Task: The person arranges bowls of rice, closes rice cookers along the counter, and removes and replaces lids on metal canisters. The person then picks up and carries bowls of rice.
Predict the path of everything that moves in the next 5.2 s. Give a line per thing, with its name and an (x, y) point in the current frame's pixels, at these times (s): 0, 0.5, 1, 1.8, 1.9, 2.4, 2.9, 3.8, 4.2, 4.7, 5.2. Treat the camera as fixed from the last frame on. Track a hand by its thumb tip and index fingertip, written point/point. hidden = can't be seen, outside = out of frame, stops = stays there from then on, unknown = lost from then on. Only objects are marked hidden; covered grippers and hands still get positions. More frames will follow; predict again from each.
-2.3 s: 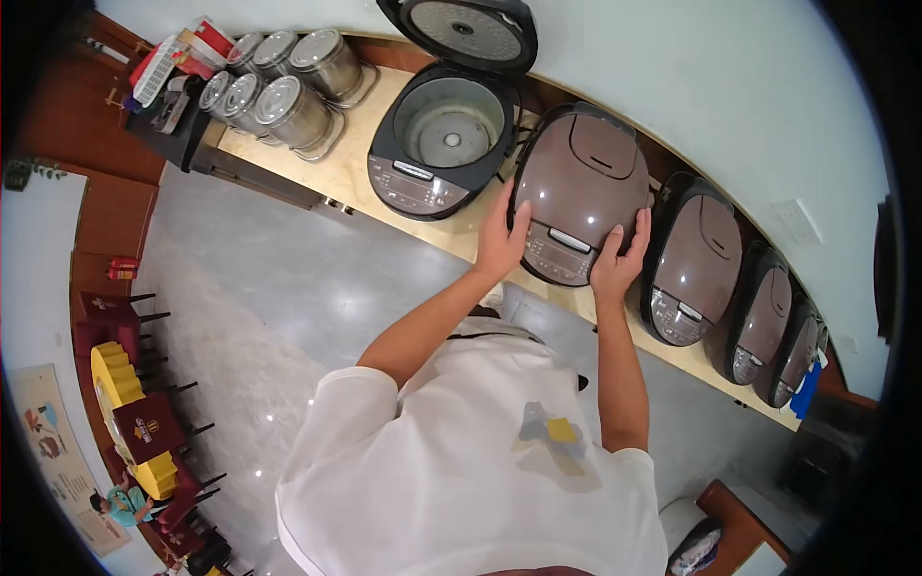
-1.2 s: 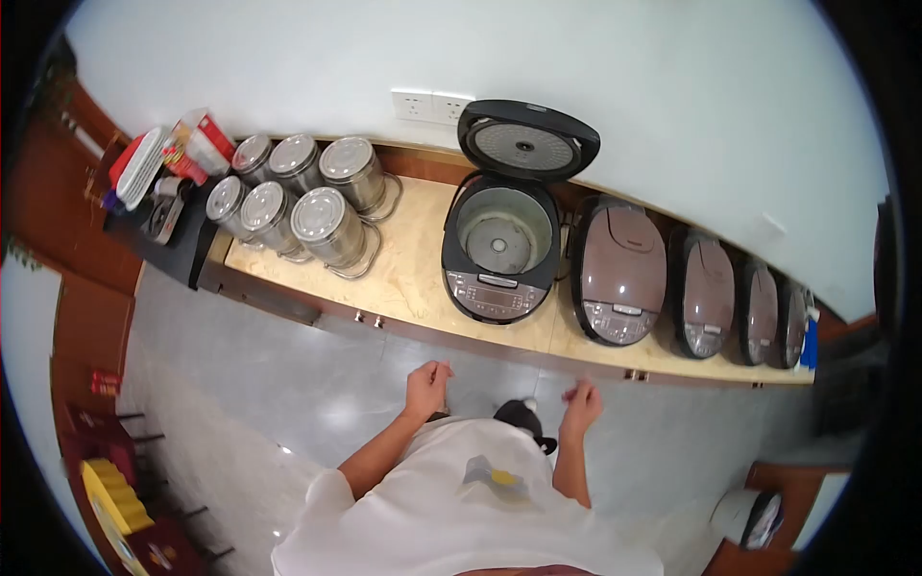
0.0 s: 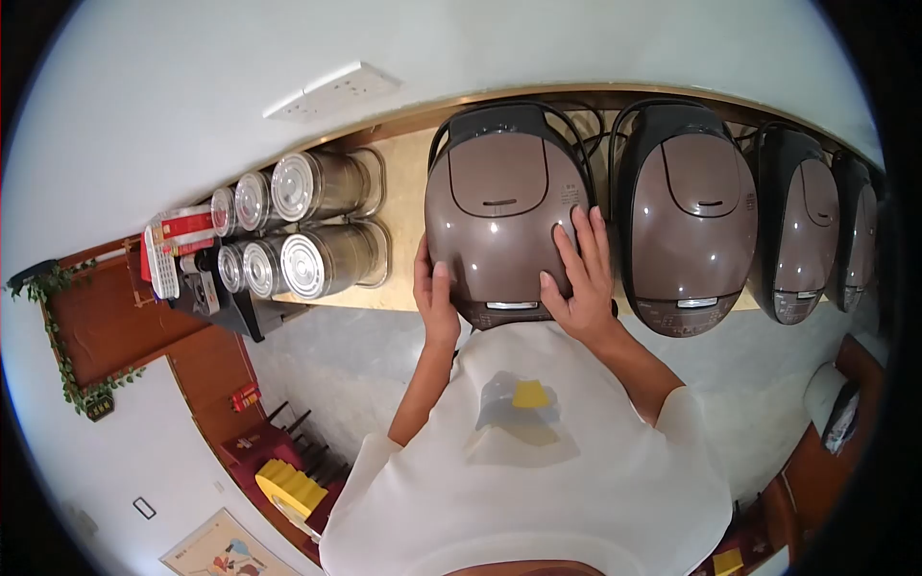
steel canister with handle: (235, 268) (235, 268) (235, 268) (235, 268) (235, 268) (235, 268) (235, 268) (235, 271) (243, 291) (281, 277) (220, 299)
left hand: (432, 261)/(430, 231) (457, 259)/(432, 231) (452, 266)/(432, 242) (356, 364)/(366, 362) (354, 361)/(363, 358) (309, 341)/(315, 337) (266, 309)/(275, 309) (225, 269)/(213, 257) (230, 286)/(221, 275) (238, 271)/(250, 263) (199, 297)/(219, 280)
right hand: (547, 277)/(554, 230) (546, 272)/(553, 227) (547, 269)/(552, 235) (370, 346)/(373, 329) (348, 349)/(350, 335) (278, 329)/(280, 324) (241, 300)/(234, 293) (260, 278)/(251, 268) (251, 286)/(253, 273) (286, 260)/(296, 263) (206, 304)/(213, 297)

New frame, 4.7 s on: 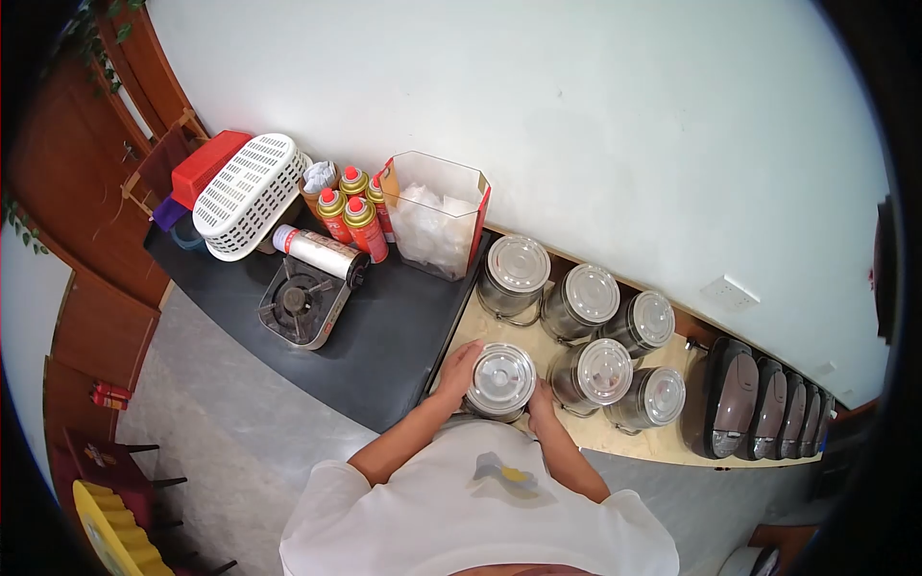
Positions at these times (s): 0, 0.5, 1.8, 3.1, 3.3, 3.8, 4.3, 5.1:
steel canister with handle: (501, 382) (508, 368) (402, 299) (400, 279) stops
steel canister with handle: (514, 275) (514, 275) (514, 275) (505, 349) (504, 374) (508, 385) (469, 368) (354, 372)
left hand: (478, 342)/(484, 342) (460, 339)/(478, 336) (367, 296)/(369, 277) (449, 349)/(446, 336) (467, 348)/(471, 344) (472, 350)/(487, 359) (427, 385)/(421, 313) (312, 376)/(315, 345)
right hand: (532, 368)/(518, 376) (561, 369)/(546, 364) (408, 338)/(442, 269) (496, 328)/(522, 310) (540, 325)/(528, 334) (537, 349)/(523, 351) (502, 410)/(539, 334) (374, 425)/(380, 349)

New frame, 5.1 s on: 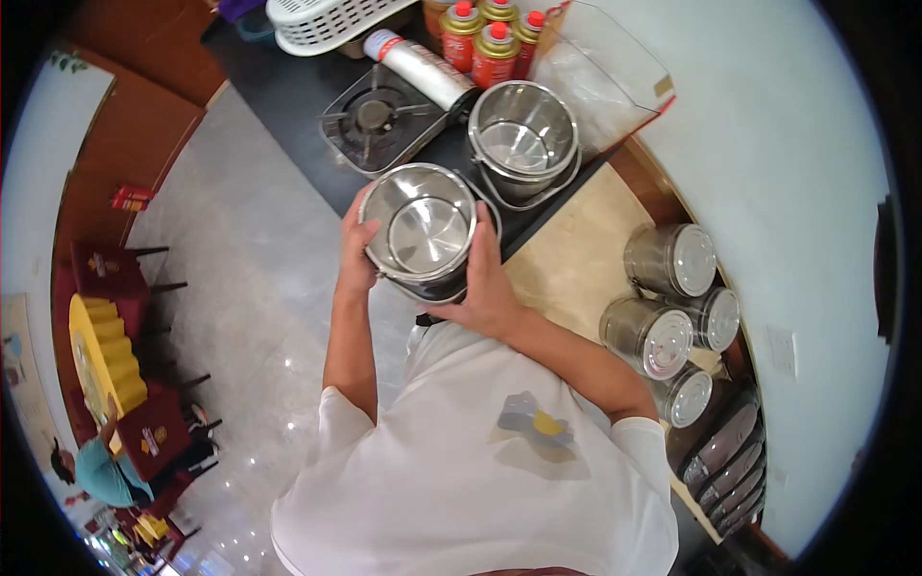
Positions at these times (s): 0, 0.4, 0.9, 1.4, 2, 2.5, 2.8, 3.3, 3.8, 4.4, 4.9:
steel canister with handle: (650, 338) (650, 338) (644, 333) (579, 316) (576, 307) (600, 262) (602, 248) (618, 223) (629, 198) stops
steel canister with handle: (673, 259) (673, 259) (673, 259) (673, 259) (673, 259) (673, 259) (673, 259) (673, 259) (672, 262) (604, 317) (595, 322)
left hand: (372, 223)/(386, 180) (367, 205)/(384, 172) (478, 286)/(501, 257) (596, 271)/(585, 275) (598, 262)/(599, 282) (606, 239)/(606, 216) (598, 235)/(608, 207) (632, 250)/(635, 198) (649, 239)/(651, 195) (616, 278)/(609, 244) (604, 274)/(600, 281)
right hand: (425, 304)/(481, 220) (442, 299)/(491, 229) (671, 322)/(701, 330) (655, 331)/(642, 334) (648, 311)/(630, 304) (605, 307)/(647, 269) (589, 289)/(644, 260) (616, 268)/(659, 251) (683, 248)/(718, 253) (653, 320)/(639, 318) (639, 326)/(619, 324)

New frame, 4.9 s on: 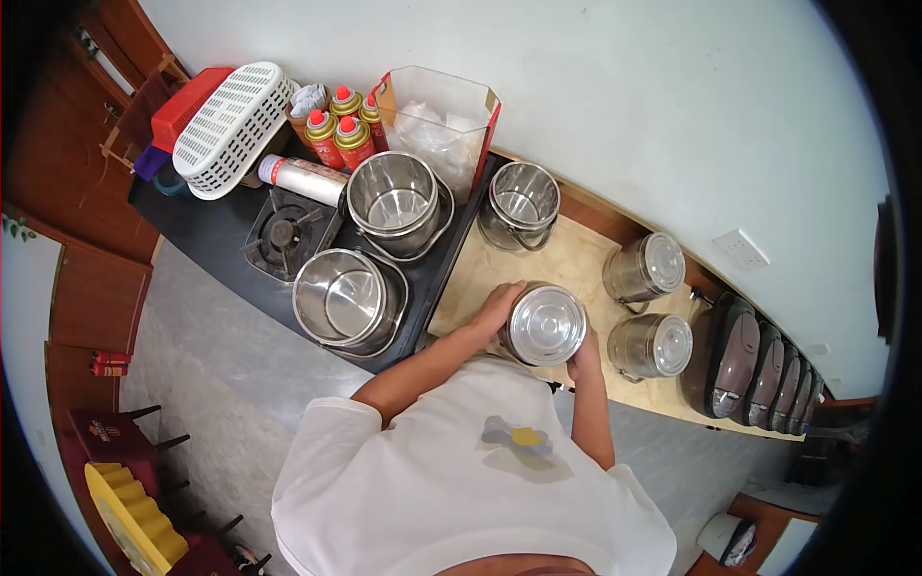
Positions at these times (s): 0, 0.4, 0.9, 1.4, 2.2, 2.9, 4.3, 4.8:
steel canister with handle: (545, 325) (551, 315) (500, 299) (494, 289) (492, 274) stops
left hand: (522, 280)/(528, 289) (536, 284)/(534, 271) (483, 277)/(489, 256) (475, 281)/(468, 249) (467, 386)/(468, 386) (492, 395)/(490, 394) (458, 397)/(455, 396) (462, 396)/(456, 396)
right hand: (581, 308)/(564, 316) (611, 320)/(608, 292) (499, 337)/(545, 288) (489, 332)/(537, 279) (671, 319)/(699, 324) (677, 326)/(686, 339) stops

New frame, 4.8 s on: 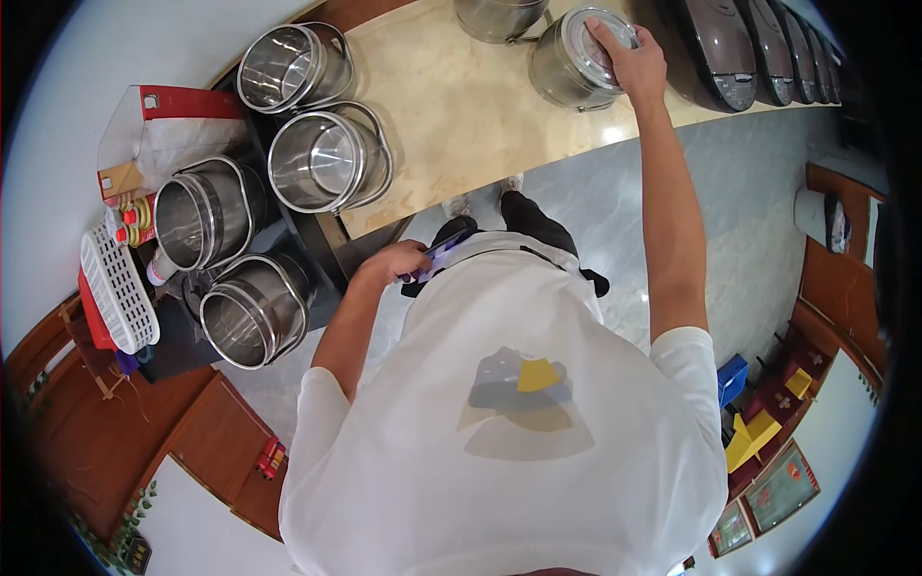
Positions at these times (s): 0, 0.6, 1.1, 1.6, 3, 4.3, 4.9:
steel canister with handle: (583, 58) (601, 50) (597, 48) (565, 83) (406, 46) (392, 19) (392, 19)
steel canister with handle: (500, 14) (500, 14) (500, 14) (500, 14) (500, 14) (518, 24) (516, 108)
left hand: (430, 268)/(430, 267) (475, 243)/(467, 231) (507, 202)/(478, 225) (507, 97)/(501, 115) (369, 56)/(364, 39) (479, 59)/(460, 46) (473, 64)/(507, 79)
right hand: (588, 27)/(625, 33) (595, 23)/(622, 27) (596, 25)/(621, 24) (614, 43)/(594, 61) (438, 83)/(447, 3) (510, 27)/outside (554, 47)/(538, 73)

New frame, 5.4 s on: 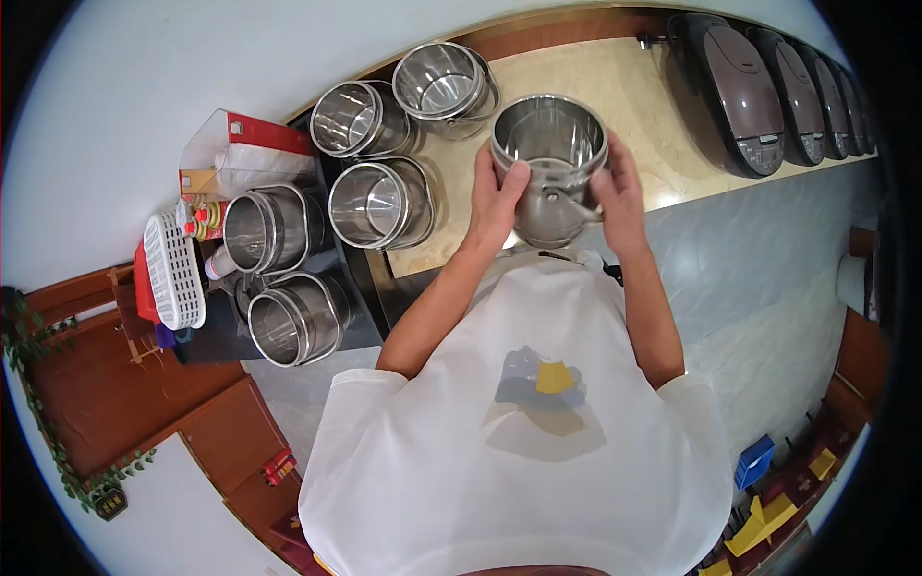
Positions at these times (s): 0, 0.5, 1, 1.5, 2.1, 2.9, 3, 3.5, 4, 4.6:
steel canister with handle: (549, 164) (479, 185) (474, 174) (479, 169) (475, 170) (476, 168) (475, 169) (472, 170) stops
left hand: (523, 163)/(505, 137) (454, 209)/(435, 174) (452, 217)/(414, 188) (406, 207)/(379, 194) (404, 208)/(383, 203) stops
right hand: (596, 171)/(602, 135) (499, 233)/(510, 142) (492, 225)/(503, 137) (489, 171)/(501, 137) (495, 174)/(499, 138) stops

